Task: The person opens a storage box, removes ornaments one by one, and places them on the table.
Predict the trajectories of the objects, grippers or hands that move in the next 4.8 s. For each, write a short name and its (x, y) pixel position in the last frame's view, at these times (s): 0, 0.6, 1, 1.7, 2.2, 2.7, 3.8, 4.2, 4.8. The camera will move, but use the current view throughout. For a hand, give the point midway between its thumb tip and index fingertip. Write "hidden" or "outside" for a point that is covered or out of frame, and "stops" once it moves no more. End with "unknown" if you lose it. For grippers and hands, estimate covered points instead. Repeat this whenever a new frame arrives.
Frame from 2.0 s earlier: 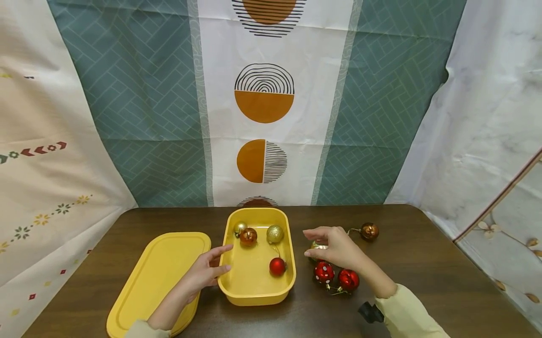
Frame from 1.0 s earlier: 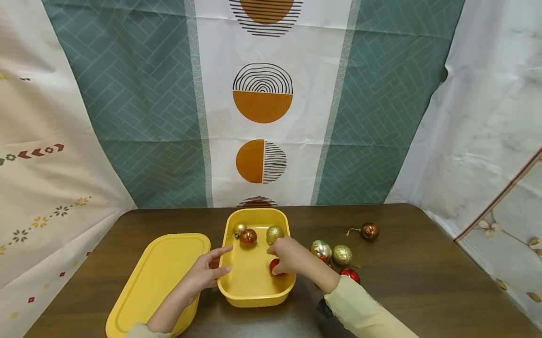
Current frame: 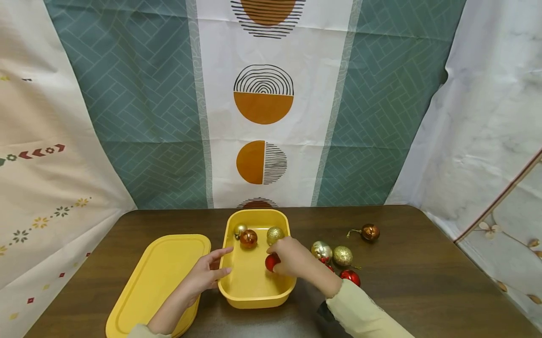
small matte red ornament: (273, 263) (296, 241) (337, 227) (384, 229) (389, 232) (386, 234) stops
right hand: (269, 263) (294, 240) (337, 227) (384, 228) (391, 231) (387, 232) (369, 222) (333, 223) (274, 231)

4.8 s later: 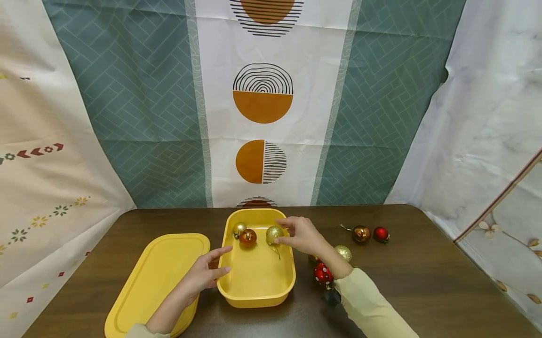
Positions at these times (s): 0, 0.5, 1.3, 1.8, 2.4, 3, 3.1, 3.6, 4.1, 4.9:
shiny copper ornament: (247, 238) (247, 238) (248, 238) (249, 240) (292, 228) (349, 230) (357, 234) (369, 241) (369, 241) (375, 241)
right hand: (273, 231) (251, 233) (245, 239) (248, 239) (292, 229) (352, 231) (358, 234) (370, 242) (371, 243) (358, 228)

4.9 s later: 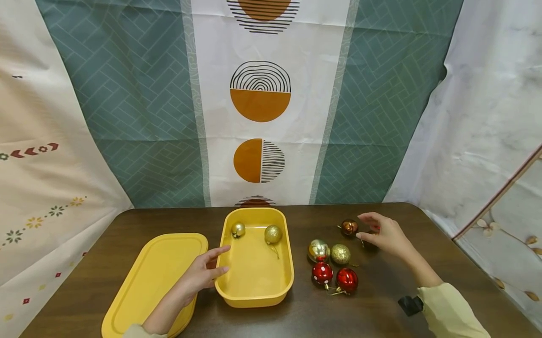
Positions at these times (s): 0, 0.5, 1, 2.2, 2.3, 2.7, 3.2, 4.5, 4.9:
gold glitter ornament: (273, 235) (273, 235) (273, 235) (271, 235) (271, 235) (270, 235) (273, 231) (381, 225) (396, 235)
right hand: (356, 227) (314, 223) (280, 228) (270, 235) (271, 235) (270, 235) (271, 230) (383, 224) (398, 234)

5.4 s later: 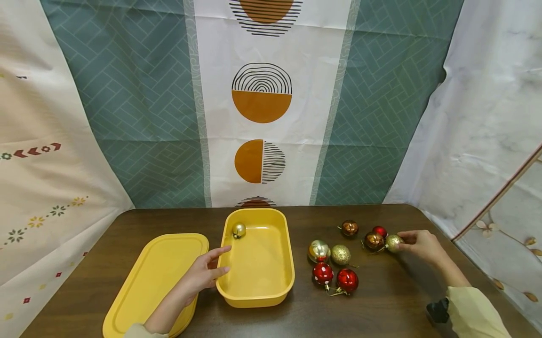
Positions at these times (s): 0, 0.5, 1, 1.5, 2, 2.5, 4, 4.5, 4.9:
gold glitter ornament: (394, 243) (393, 243) (390, 254) stops
small shiny gold ornament: (239, 230) (239, 230) (239, 230) (239, 230) (239, 230) (239, 230) (238, 238) (237, 249) (241, 245)
right hand: (395, 242) (395, 242) (383, 227) (338, 217) (283, 223) (257, 228) (235, 241) (235, 249) (239, 247)

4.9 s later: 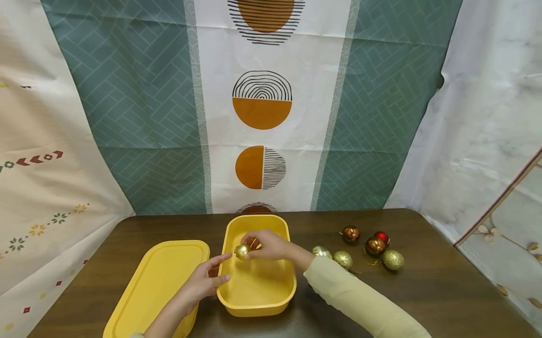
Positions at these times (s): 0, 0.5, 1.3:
small shiny gold ornament: (242, 252) (287, 242) (371, 241)
right hand: (240, 253) (286, 243) (372, 239)

